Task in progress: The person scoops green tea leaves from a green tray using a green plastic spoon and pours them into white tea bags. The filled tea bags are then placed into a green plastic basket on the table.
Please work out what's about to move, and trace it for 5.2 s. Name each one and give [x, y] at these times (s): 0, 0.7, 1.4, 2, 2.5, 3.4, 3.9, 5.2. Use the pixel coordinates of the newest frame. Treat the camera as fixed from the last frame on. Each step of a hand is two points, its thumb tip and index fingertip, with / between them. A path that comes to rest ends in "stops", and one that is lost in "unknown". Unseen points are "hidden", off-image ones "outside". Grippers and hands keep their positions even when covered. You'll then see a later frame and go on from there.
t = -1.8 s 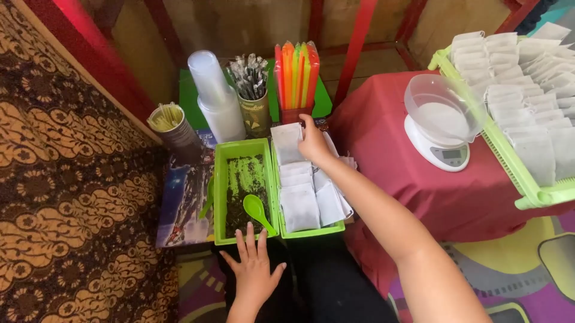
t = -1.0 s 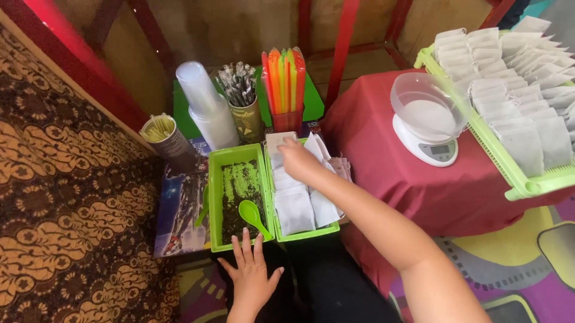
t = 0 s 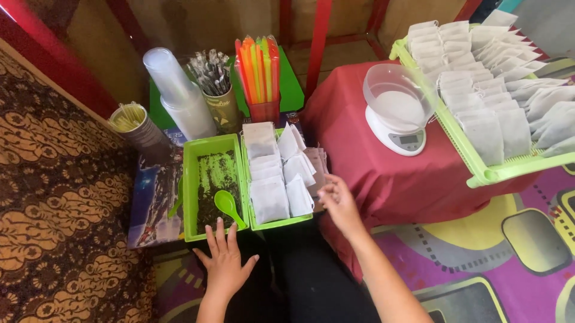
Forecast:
bunch of white tea bags: [482, 136] [482, 136] [482, 136] [490, 140] [414, 114] [260, 150] stops
right hand: [321, 193]/[323, 177] [324, 201]/[312, 171] [490, 145]/[507, 125] [489, 145]/[496, 147] [417, 120]/[422, 122] [267, 141]/[268, 118] [277, 175]/[249, 148] [514, 137]/[527, 119]

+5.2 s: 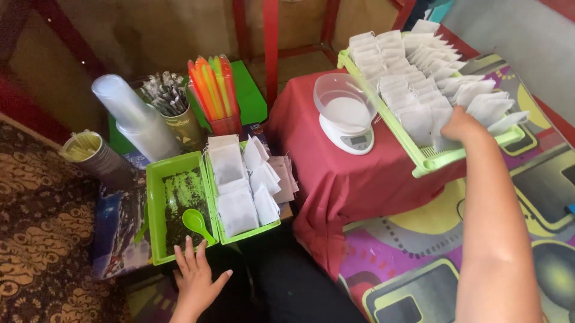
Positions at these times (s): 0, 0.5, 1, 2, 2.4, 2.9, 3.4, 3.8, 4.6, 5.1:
bunch of white tea bags: [443, 128] [448, 123] [365, 111] [227, 177] [221, 177] [224, 181] [225, 177] stops
right hand: [448, 129]/[457, 113] [444, 124]/[452, 123] [372, 116]/[379, 119] [245, 171]/[233, 158] [224, 179]/[226, 145] [238, 166]/[208, 151] [233, 162]/[225, 159] [231, 192]/[210, 183] [420, 131]/[437, 115] [411, 135]/[416, 124]

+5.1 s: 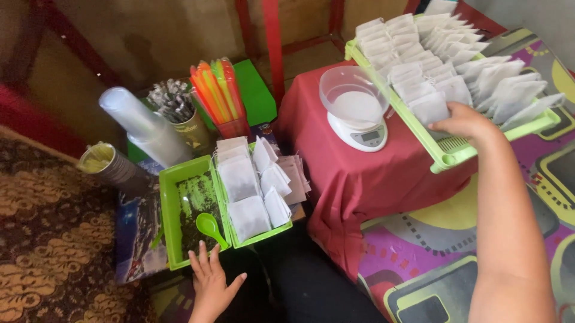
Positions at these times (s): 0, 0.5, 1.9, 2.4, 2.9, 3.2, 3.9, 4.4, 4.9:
bunch of white tea bags: [429, 111] [448, 98] [257, 155] [258, 146] [269, 129] [243, 161] [264, 175] [272, 175] [272, 175]
right hand: [429, 126]/[435, 113] [448, 101]/[456, 90] [264, 156]/[262, 129] [259, 149]/[259, 135] [269, 139]/[273, 122] [251, 166]/[248, 144] [272, 183]/[269, 167] [268, 191]/[263, 187] [288, 180]/[279, 171]

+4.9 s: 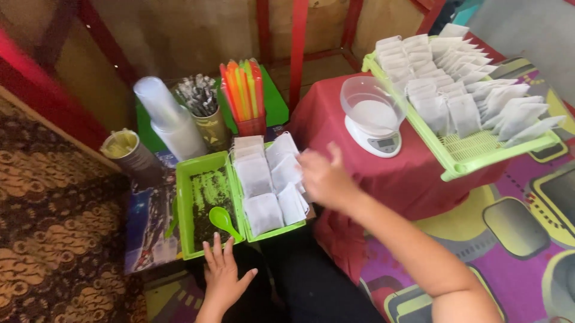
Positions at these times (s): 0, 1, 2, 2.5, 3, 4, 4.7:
bunch of white tea bags: [464, 115] [458, 114] [464, 122] [461, 119] [343, 153] [286, 185] [292, 185]
left hand: [255, 269]/[231, 239] [251, 272]/[226, 242] [253, 272]/[228, 241] [256, 272]/[231, 242] [258, 270]/[234, 240] [284, 237]/[272, 215] [283, 226]/[278, 208]
right hand: [306, 179]/[298, 169] [453, 129]/[460, 122] [459, 127]/[472, 123] [457, 123]/[465, 120] [350, 167]/[349, 160] [293, 193]/[296, 170] [286, 202]/[277, 185]

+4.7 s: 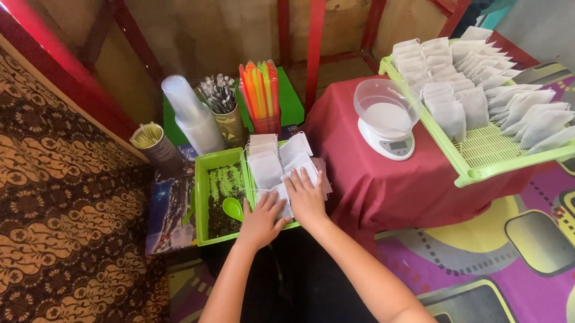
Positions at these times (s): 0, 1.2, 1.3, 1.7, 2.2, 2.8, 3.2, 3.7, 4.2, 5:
bunch of white tea bags: [474, 108] [473, 104] [473, 102] [506, 88] [284, 154] [263, 173] stops
left hand: [290, 218]/[286, 201] [306, 238]/[294, 208] [306, 239]/[293, 208] [305, 241]/[293, 209] [305, 241]/[292, 209] [303, 244]/[291, 217] [303, 244]/[291, 215] [300, 242]/[290, 211] [280, 232]/[284, 222] [263, 238]/[241, 222]
right hand: [294, 195]/[286, 179] [468, 121]/[475, 112] [467, 119]/[477, 108] [505, 102]/[516, 99] [289, 161]/[294, 138] [261, 199]/[251, 188] [270, 195]/[263, 196] [329, 176]/[322, 171] [295, 201]/[292, 188] [312, 188]/[324, 179]

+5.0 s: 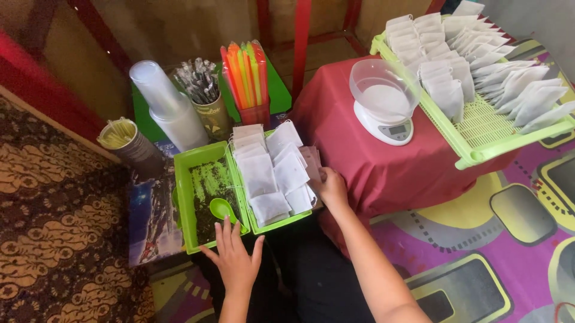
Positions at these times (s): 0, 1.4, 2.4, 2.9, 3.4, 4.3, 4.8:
green plastic spoon: [225, 213] [225, 213] [225, 213] [222, 211] [231, 212] [215, 195] [223, 212]
empty white tea bag: [315, 179] [221, 212] [216, 203] [191, 217] [186, 216] [175, 219] [172, 223]
left hand: [263, 238]/[238, 223] [223, 208]/[221, 210] [216, 223]/[184, 197] [220, 215]/[173, 204] [211, 211]/[170, 202] [198, 212]/[162, 204] [194, 214]/[158, 209]
right hand: [309, 180]/[320, 169] [245, 219]/[242, 203] [233, 197]/[233, 199] [214, 207]/[211, 206] [242, 216]/[246, 208] [229, 196]/[220, 192] [233, 207]/[226, 207]

